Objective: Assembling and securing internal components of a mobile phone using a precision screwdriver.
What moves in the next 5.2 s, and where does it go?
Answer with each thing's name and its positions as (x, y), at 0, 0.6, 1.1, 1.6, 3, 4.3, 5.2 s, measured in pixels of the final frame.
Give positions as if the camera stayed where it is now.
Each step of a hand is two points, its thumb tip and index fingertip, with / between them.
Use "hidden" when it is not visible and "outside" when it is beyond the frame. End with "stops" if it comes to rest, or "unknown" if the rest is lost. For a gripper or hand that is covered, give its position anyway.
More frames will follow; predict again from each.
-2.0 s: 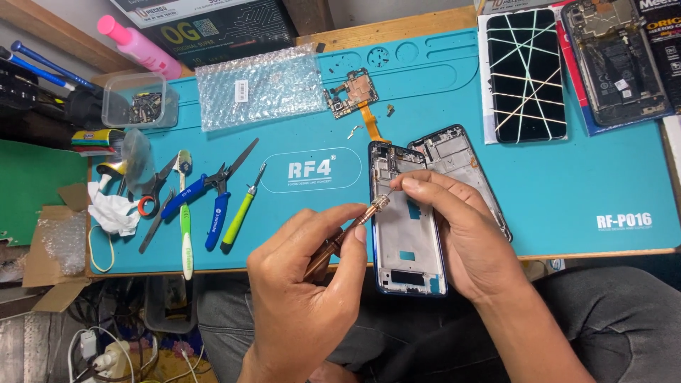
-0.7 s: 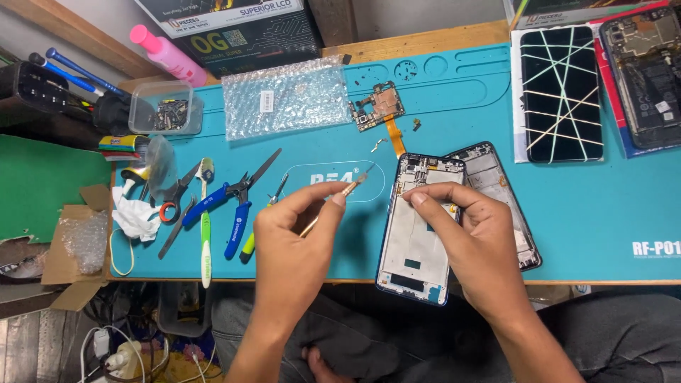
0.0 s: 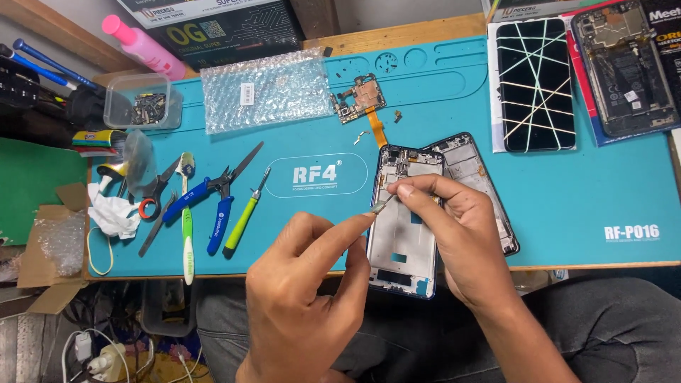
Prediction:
copper precision screwdriver: (367, 219) (261, 242) (262, 248) (333, 249) (341, 254) (329, 240) (337, 234)
blue-edged phone midframe: (406, 223) (406, 223) (406, 223) (406, 223) (406, 223) (406, 244) (402, 198)
left hand: (358, 240)/(369, 216) (273, 235)/(277, 215) (273, 240)/(277, 220) (345, 244)/(350, 224) (354, 247)/(360, 229) (342, 234)/(347, 210) (348, 233)/(354, 211)
right hand: (402, 189)/(390, 188) (360, 200)/(359, 200) (363, 186)/(361, 187) (395, 193)/(378, 186) (399, 196)/(387, 191) (411, 182)/(405, 165) (414, 198)/(429, 167)

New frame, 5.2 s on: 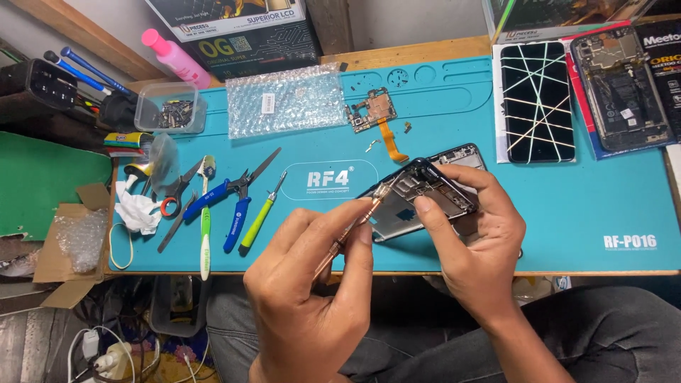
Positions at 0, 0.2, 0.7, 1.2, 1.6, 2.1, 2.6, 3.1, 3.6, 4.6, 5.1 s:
copper precision screwdriver: (354, 226) (355, 215) (366, 221) (363, 218) (370, 225) (375, 220) (384, 235) (395, 233) (395, 232) (401, 236) (402, 236)
blue-edged phone midframe: (410, 202) (411, 226) (408, 233) (408, 238) (412, 243) (410, 250) (435, 218) (442, 213) (442, 214) (412, 213) (413, 213)
left hand: (364, 225)/(370, 205) (357, 223)/(366, 198) (382, 225)/(385, 193) (381, 221)/(388, 192) (389, 227)/(393, 198) (381, 229)/(400, 204) (385, 242)/(392, 213) (400, 243)/(405, 211) (399, 240)/(406, 211) (402, 247)/(408, 216) (403, 249)/(411, 217)
right hand: (422, 199)/(436, 172) (430, 196)/(433, 160) (406, 205)/(413, 178) (409, 207)/(412, 180) (410, 202)/(414, 184) (408, 201)/(414, 182) (439, 190)/(451, 170) (442, 193)/(458, 173) (440, 195)/(456, 174) (446, 187)/(434, 179) (444, 190)/(434, 184)

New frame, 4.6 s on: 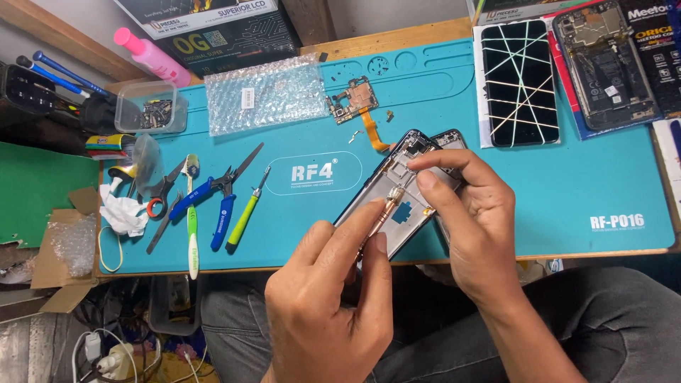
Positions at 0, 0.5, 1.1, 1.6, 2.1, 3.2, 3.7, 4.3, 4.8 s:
copper precision screwdriver: (375, 226) (377, 225) (378, 229) (378, 228) (370, 228) (362, 234) (360, 233) (365, 226) (367, 224)
blue-edged phone midframe: (392, 202) (395, 202) (392, 208) (392, 210) (414, 218) (416, 214) (420, 205) stops
right hand: (424, 174)/(411, 167) (423, 177)/(413, 172) (424, 177)/(411, 184) (421, 179)/(409, 178) (422, 174)/(433, 121) (420, 175)/(424, 152) (415, 180)/(422, 153) (413, 184)/(422, 156) (411, 185)/(422, 155)

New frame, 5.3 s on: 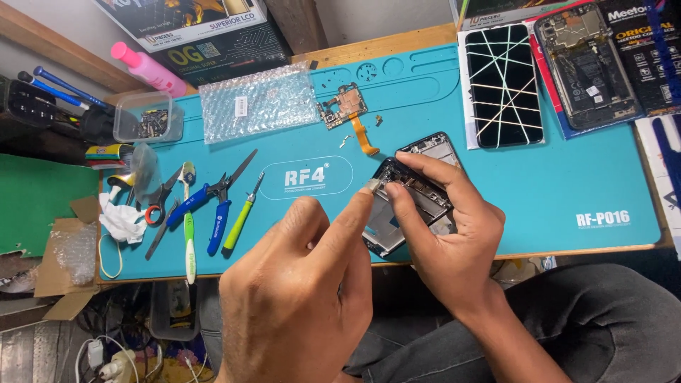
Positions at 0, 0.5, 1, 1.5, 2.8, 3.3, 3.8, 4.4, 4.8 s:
copper precision screwdriver: (371, 189) (375, 186) (375, 187) (370, 197) (382, 192) (340, 177) (300, 218) (297, 201) (287, 217)
blue-edged phone midframe: (404, 205) (406, 206) (406, 206) (406, 204) (413, 200) (393, 217) (384, 250) (364, 218) (379, 216)
left hand: (350, 221)/(372, 189) (351, 222)/(373, 191) (355, 220)/(371, 190) (360, 219)/(369, 194) (399, 198)/(374, 146) (334, 181)/(352, 182) (338, 223)/(338, 221) (300, 207)/(324, 201) (282, 228)/(292, 215)
right hand: (394, 185)/(404, 155) (397, 183)/(407, 154) (396, 183)/(406, 154) (396, 184)/(407, 154) (405, 176)/(407, 147) (418, 166)/(408, 139) (374, 186)/(379, 171) (364, 197)/(360, 161) (372, 187)/(370, 168)

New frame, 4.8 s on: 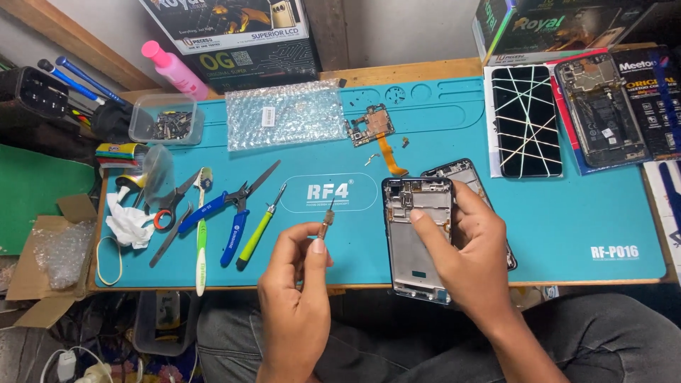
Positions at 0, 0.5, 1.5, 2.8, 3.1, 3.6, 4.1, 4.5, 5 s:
copper precision screwdriver: (321, 234) (348, 212) (346, 216) (352, 228) (341, 214) (349, 210) (350, 206) (354, 207) (360, 191)
blue-edged phone midframe: (420, 239) (413, 255) (431, 250) (425, 244) (401, 269) (405, 278) (420, 262) (416, 262) (430, 267)
left hand: (317, 245)/(325, 232) (388, 211)/(384, 200) (376, 216)/(379, 204) (392, 225)/(388, 211) (375, 215)/(371, 195) (380, 214)/(381, 187) (386, 210)/(381, 192) (386, 208)/(387, 199) (376, 198)/(380, 219)
right hand: (416, 210)/(412, 191) (406, 231)/(402, 187) (429, 212)/(419, 180) (424, 245)/(411, 208) (445, 256)/(411, 212) (440, 259)/(394, 194) (438, 226)/(383, 189) (434, 227)/(390, 195) (446, 205)/(382, 196)

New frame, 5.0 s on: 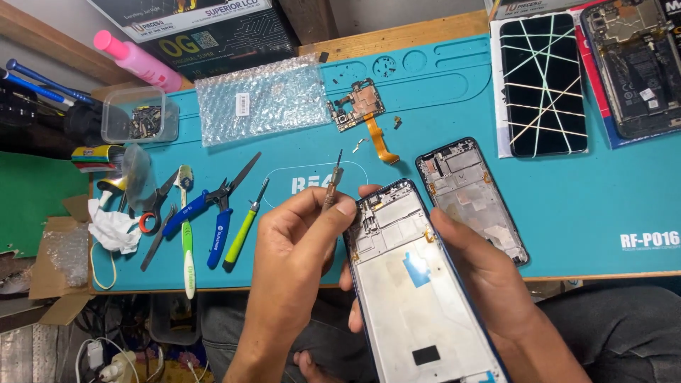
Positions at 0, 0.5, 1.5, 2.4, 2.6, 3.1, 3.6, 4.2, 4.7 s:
copper precision screwdriver: (330, 195) (333, 192) (331, 209) (351, 215) (355, 215) (302, 289) (304, 293) (342, 291) (349, 293)
blue-edged phone midframe: (413, 282) (429, 277) (397, 288) (411, 266) (414, 270) (407, 217) (400, 230) (394, 238) (394, 238)
left hand: (348, 202)/(355, 226) (349, 197)/(356, 222) (360, 223)/(363, 196) (373, 221)/(382, 207) (376, 221)/(386, 208) (309, 286)/(317, 269) (313, 287)/(321, 270) (353, 288)/(359, 270) (360, 290)/(366, 273)
right hand: (430, 207)/(358, 197) (442, 203)/(369, 193) (412, 262)/(362, 194) (407, 222)/(390, 197) (408, 221)/(390, 195) (426, 201)/(411, 165) (408, 219)/(419, 150) (400, 221)/(386, 218) (401, 220)/(391, 217)

